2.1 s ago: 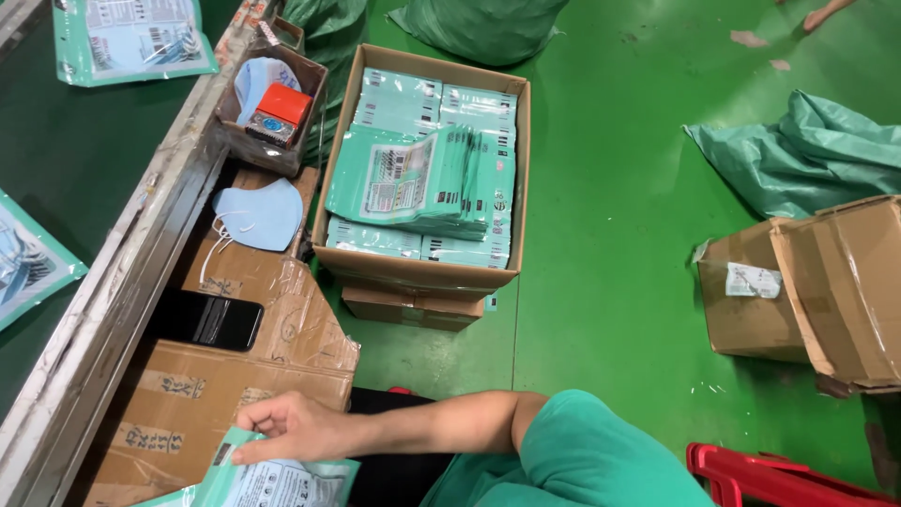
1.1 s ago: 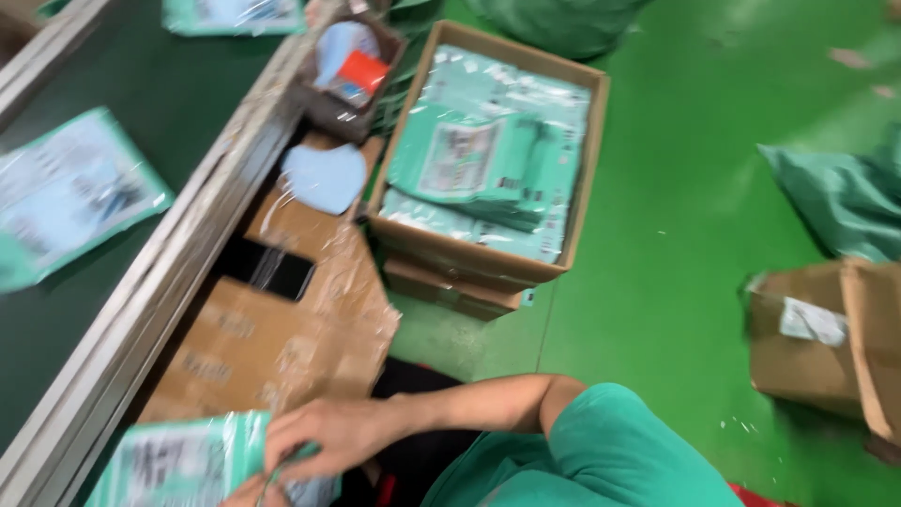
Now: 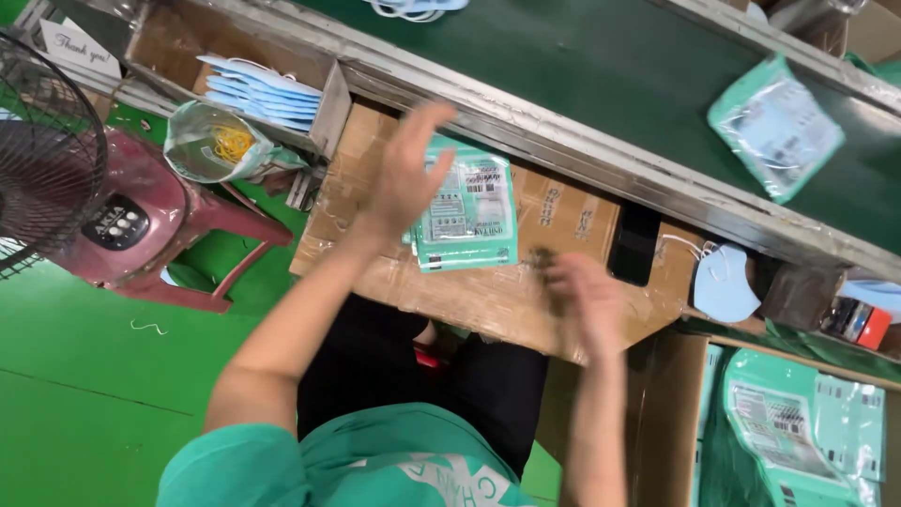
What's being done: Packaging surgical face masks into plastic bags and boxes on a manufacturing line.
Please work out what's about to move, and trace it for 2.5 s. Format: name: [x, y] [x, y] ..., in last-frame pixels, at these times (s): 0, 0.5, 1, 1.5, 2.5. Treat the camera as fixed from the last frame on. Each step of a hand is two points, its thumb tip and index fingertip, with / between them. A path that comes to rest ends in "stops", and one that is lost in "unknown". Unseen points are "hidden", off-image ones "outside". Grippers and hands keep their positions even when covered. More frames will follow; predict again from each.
bunch of blue face masks: [418, 7] [522, 163] [615, 302] [573, 290] [567, 289]
right hand: [579, 266]/[569, 258] [533, 289]/[528, 279] [587, 307]/[608, 286] [538, 309]/[620, 273] [579, 305]/[584, 287]

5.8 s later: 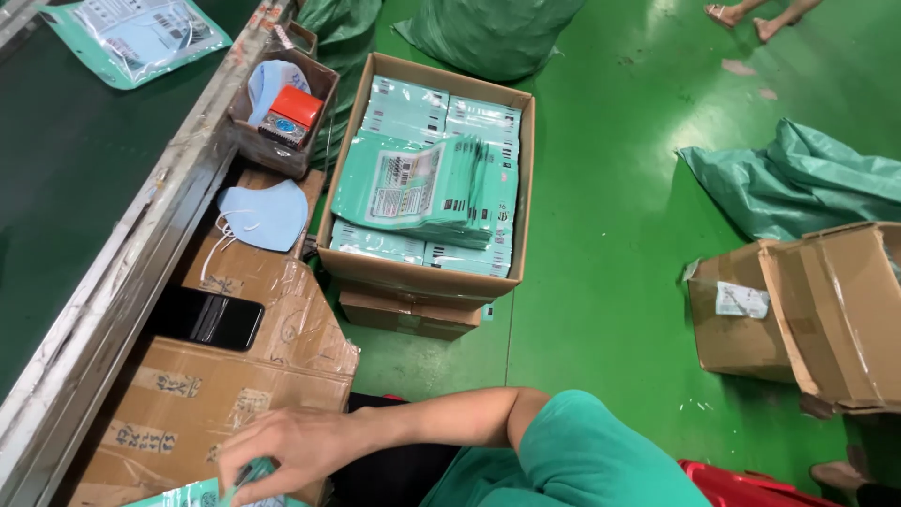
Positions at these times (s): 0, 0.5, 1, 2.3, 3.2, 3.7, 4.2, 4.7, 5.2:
green plastic mask bag: [260, 487] [254, 505] hidden outside stops
stack of empty green bags: [176, 499] [176, 499] [176, 499] outside outside outside outside outside outside
right hand: [241, 505]/[241, 498] outside [249, 474]/[217, 460] outside/[136, 500] outside outside outside outside/[107, 499] [169, 462]/[147, 455]

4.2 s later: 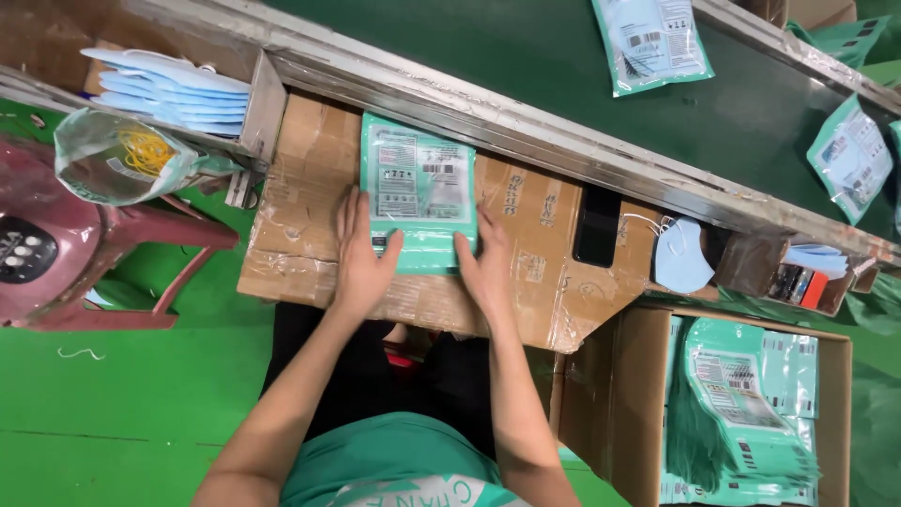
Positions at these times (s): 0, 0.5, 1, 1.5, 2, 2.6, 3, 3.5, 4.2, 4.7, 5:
green plastic mask bag: [420, 193] [421, 184] [430, 190] [430, 190] [430, 190] [430, 190] [425, 185] [444, 182] [479, 226] [476, 215] [515, 311]
stack of empty green bags: [420, 194] [421, 186] [442, 193] stops
bunch of blue face masks: hidden outside outside [542, 264] [528, 282] [541, 281] [496, 260] [458, 261] [485, 274] [464, 196] [479, 294]
left hand: [397, 235]/[365, 191] [393, 223]/[361, 178] outside [520, 256]/[559, 245] [516, 308]/[523, 229] [512, 299]/[510, 247] [420, 237]/[431, 218] [437, 236]/[452, 224] [456, 271]/[443, 249] [454, 295]/[454, 274] [463, 300]/[487, 272]
right hand: [459, 236]/[478, 206] [453, 218]/[478, 183] [501, 222]/[501, 202] [552, 279]/[590, 244] [521, 299]/[577, 255] [547, 299]/[553, 286] [526, 272]/[539, 265] [481, 250]/[479, 243] [497, 265]/[537, 249] [489, 268]/[483, 251] [508, 325]/[521, 306]

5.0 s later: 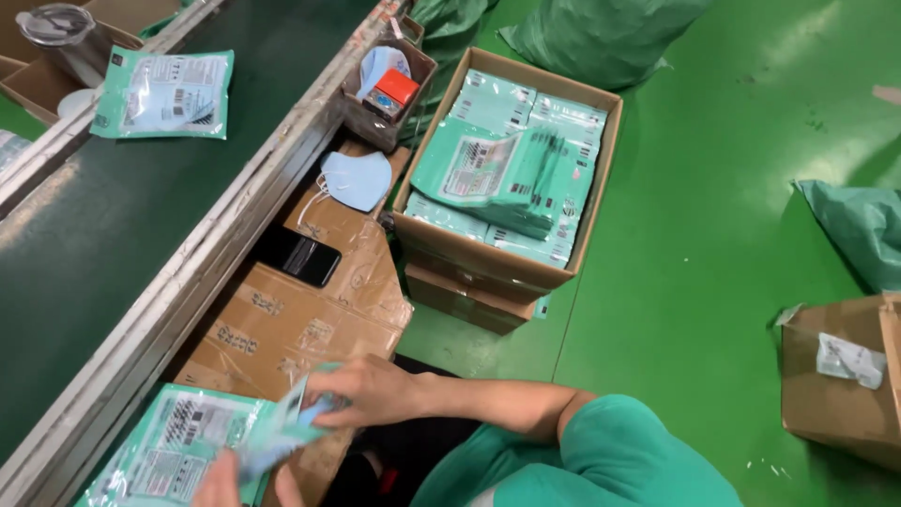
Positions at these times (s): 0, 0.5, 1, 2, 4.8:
green plastic mask bag: [286, 427] [310, 479] [310, 473] [298, 483] hidden
bunch of blue face masks: [289, 434] [322, 488] [307, 483] [284, 498] hidden
left hand: [287, 455]/[262, 428] outside [253, 496]/[245, 494] outside outside
right hand: [318, 419]/[305, 399] [318, 414]/[314, 405] [310, 414]/[315, 406] [341, 390]/[338, 383] [317, 358]/[308, 364]

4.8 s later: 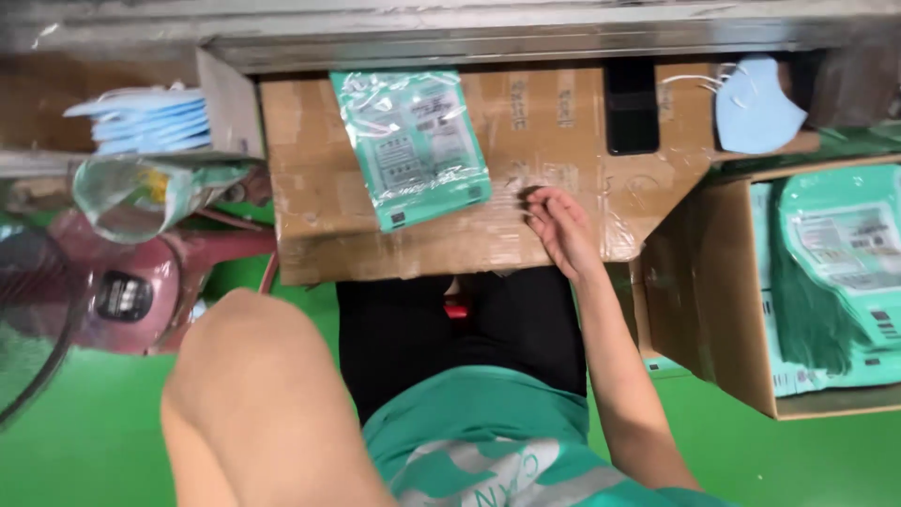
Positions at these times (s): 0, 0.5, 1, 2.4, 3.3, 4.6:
bunch of blue face masks: hidden hidden outside [592, 172] [625, 223] [619, 208]
right hand: [553, 194]/[541, 189] [570, 180]/[559, 171] [587, 191]/[574, 181] [621, 169]/[649, 125] [618, 220]/[626, 191] [667, 210]/[669, 164]

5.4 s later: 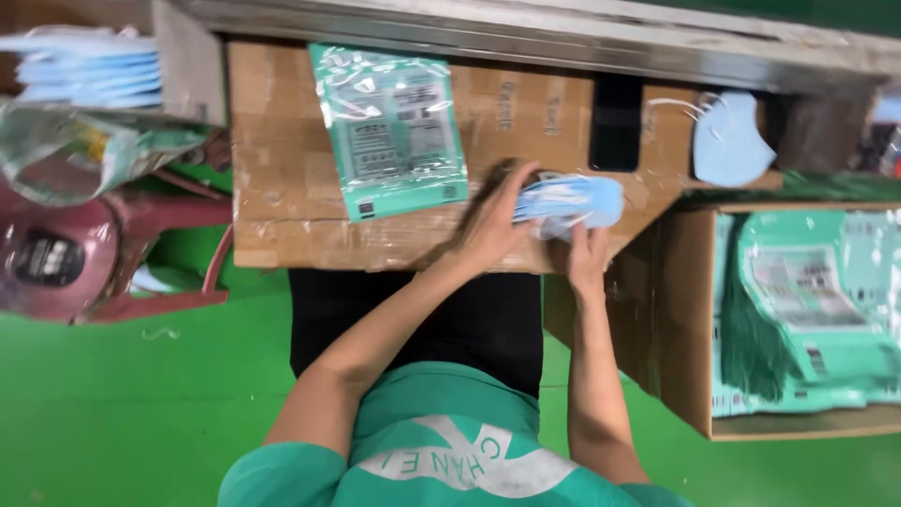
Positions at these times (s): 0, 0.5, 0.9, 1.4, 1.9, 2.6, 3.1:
green plastic mask bag: [390, 130] [392, 113] [395, 120] [508, 96] [454, 126] [478, 193] [467, 221]
bunch of blue face masks: [569, 201] [508, 185] [455, 202] [506, 209] [486, 175] [476, 198] [464, 233]
left hand: [542, 219]/[530, 158] [406, 191]/[414, 173] [417, 180]/[418, 169] [440, 183]/[417, 149] [465, 186]/[448, 161] [485, 199]/[495, 169] [407, 177]/[408, 156]
right hand: [569, 216]/[580, 190] [538, 186]/[541, 162] [473, 189]/[474, 178] [520, 185]/[525, 174] [513, 192]/[531, 171] [500, 217]/[515, 198] [538, 182]/[537, 179]

